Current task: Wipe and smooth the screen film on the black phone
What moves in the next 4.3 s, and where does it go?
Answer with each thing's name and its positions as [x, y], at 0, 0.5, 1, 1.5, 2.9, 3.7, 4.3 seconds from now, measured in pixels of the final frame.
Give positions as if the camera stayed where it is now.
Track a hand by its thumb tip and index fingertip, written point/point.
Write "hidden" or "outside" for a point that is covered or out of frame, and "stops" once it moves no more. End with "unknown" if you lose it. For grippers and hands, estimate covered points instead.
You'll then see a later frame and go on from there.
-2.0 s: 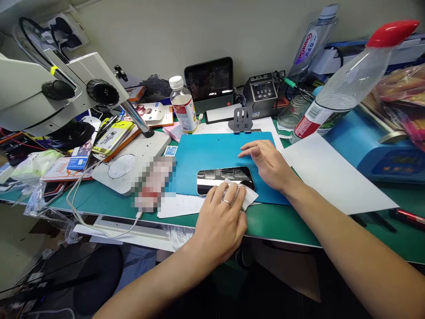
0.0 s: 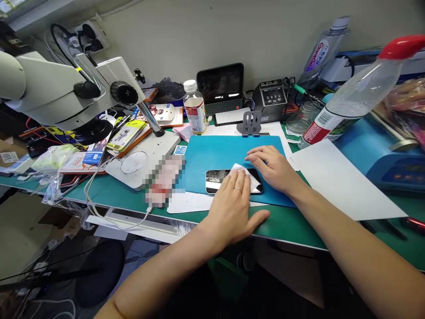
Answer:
white wiping cloth: [245, 178] [215, 179] [238, 173] [211, 182] [223, 178] [229, 183] [233, 179]
left hand: [271, 212]/[250, 176] [232, 199]/[219, 177] [285, 209]/[259, 172] [219, 198]/[215, 178] [229, 188]/[226, 174] [231, 191]/[229, 176] [234, 188]/[232, 174]
right hand: [248, 156]/[244, 163] [249, 156]/[244, 160] [254, 162]/[252, 170] [251, 159]/[247, 166] [286, 153]/[248, 161] [281, 152]/[247, 162] [278, 154]/[246, 162]

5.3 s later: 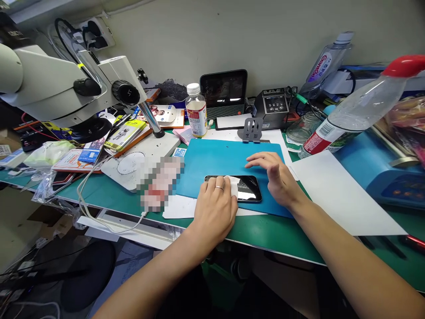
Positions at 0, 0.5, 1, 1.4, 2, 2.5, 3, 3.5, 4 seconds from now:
white wiping cloth: [232, 185] [230, 193] [234, 185] [236, 183] [227, 193] [214, 186] [207, 196] [209, 190] [213, 188]
left hand: [233, 195]/[229, 180] [229, 197]/[228, 180] [235, 197]/[229, 181] [236, 191]/[231, 181] [225, 198]/[223, 181] [213, 195]/[209, 179] [213, 205]/[204, 186] [215, 197]/[208, 180] [214, 196]/[209, 181]
right hand: [274, 165]/[244, 171] [273, 165]/[243, 171] [269, 165]/[242, 171] [266, 166]/[241, 172] [267, 166]/[242, 172] [264, 165]/[240, 173] [254, 165]/[239, 173] stops

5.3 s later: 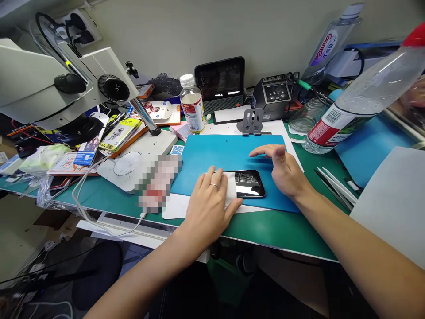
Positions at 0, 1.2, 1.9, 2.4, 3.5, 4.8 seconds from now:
white wiping cloth: [229, 186] [249, 196] [249, 193] [246, 194] [213, 191] [255, 184]
left hand: [241, 197]/[226, 175] [268, 223]/[257, 192] [267, 214]/[263, 190] [257, 215]/[260, 193] [219, 204]/[223, 182] [288, 206]/[258, 169]
right hand: [282, 146]/[249, 158] [274, 148]/[248, 163] [273, 149]/[248, 164] stops

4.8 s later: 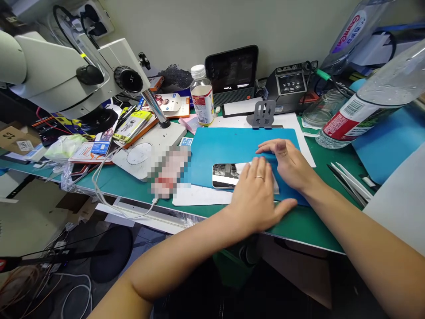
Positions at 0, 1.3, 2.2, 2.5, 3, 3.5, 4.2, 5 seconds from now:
white wiping cloth: [264, 177] [230, 182] [230, 180] [254, 173] [231, 179] [256, 174] [236, 177] [253, 178]
left hand: [297, 199]/[267, 162] [247, 199]/[232, 167] [247, 197]/[229, 166] [289, 196]/[257, 161] [252, 196]/[233, 165] [307, 209]/[273, 164] [262, 197]/[241, 164] [285, 210]/[265, 167]
right hand: [282, 140]/[257, 155] [284, 142]/[256, 155] [286, 142]/[256, 156] [285, 142]/[256, 155] [285, 142]/[256, 155] [283, 141]/[257, 155] [263, 154]/[269, 168] [258, 155]/[256, 160]

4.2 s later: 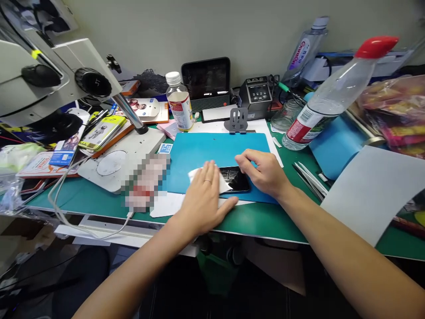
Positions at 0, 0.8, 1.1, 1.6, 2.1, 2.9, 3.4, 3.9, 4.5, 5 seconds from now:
white wiping cloth: [214, 180] [229, 180] [219, 181] [234, 171] [229, 181] [219, 183] [213, 184] [209, 182] [192, 183] [192, 183]
left hand: [237, 198]/[218, 167] [258, 207]/[239, 169] [236, 199]/[226, 169] [279, 203]/[262, 170] [251, 210]/[236, 172] [244, 208]/[224, 171] [210, 190]/[211, 167] [201, 191]/[201, 163] [197, 191]/[197, 160] [192, 191]/[198, 161]
right hand: [235, 157]/[242, 170] [231, 158]/[231, 163] [231, 162]/[229, 166] [239, 151]/[232, 161] [240, 154]/[229, 161] [238, 149]/[228, 153] [215, 193]/[207, 171] [208, 218]/[204, 176] [183, 215]/[192, 169] [175, 208]/[194, 171]

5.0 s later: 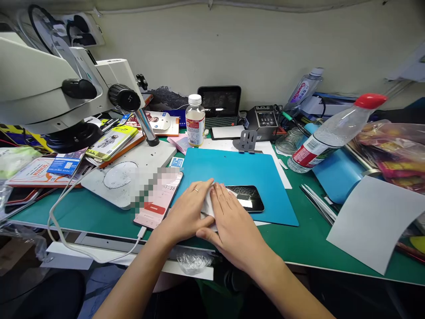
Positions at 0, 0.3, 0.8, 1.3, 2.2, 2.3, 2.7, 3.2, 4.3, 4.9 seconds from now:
white wiping cloth: [210, 203] [219, 197] [238, 194] [240, 199] [214, 196] [213, 206] [210, 210] [211, 214] [240, 197] [243, 205]
left hand: [209, 211]/[215, 180] [216, 213]/[217, 184] [218, 212]/[218, 183] [219, 211]/[218, 182] [213, 211]/[215, 179] [209, 214]/[217, 179] [210, 215]/[220, 182] [217, 220]/[221, 184] [220, 212]/[219, 185] [220, 212]/[220, 185]
right hand: [194, 230]/[209, 190] [208, 221]/[221, 188] [230, 219]/[242, 186] [236, 222]/[243, 189] [207, 226]/[217, 188] [206, 239]/[214, 195] [198, 238]/[209, 193] [203, 243]/[209, 197] [233, 222]/[240, 189] [233, 232]/[243, 196]

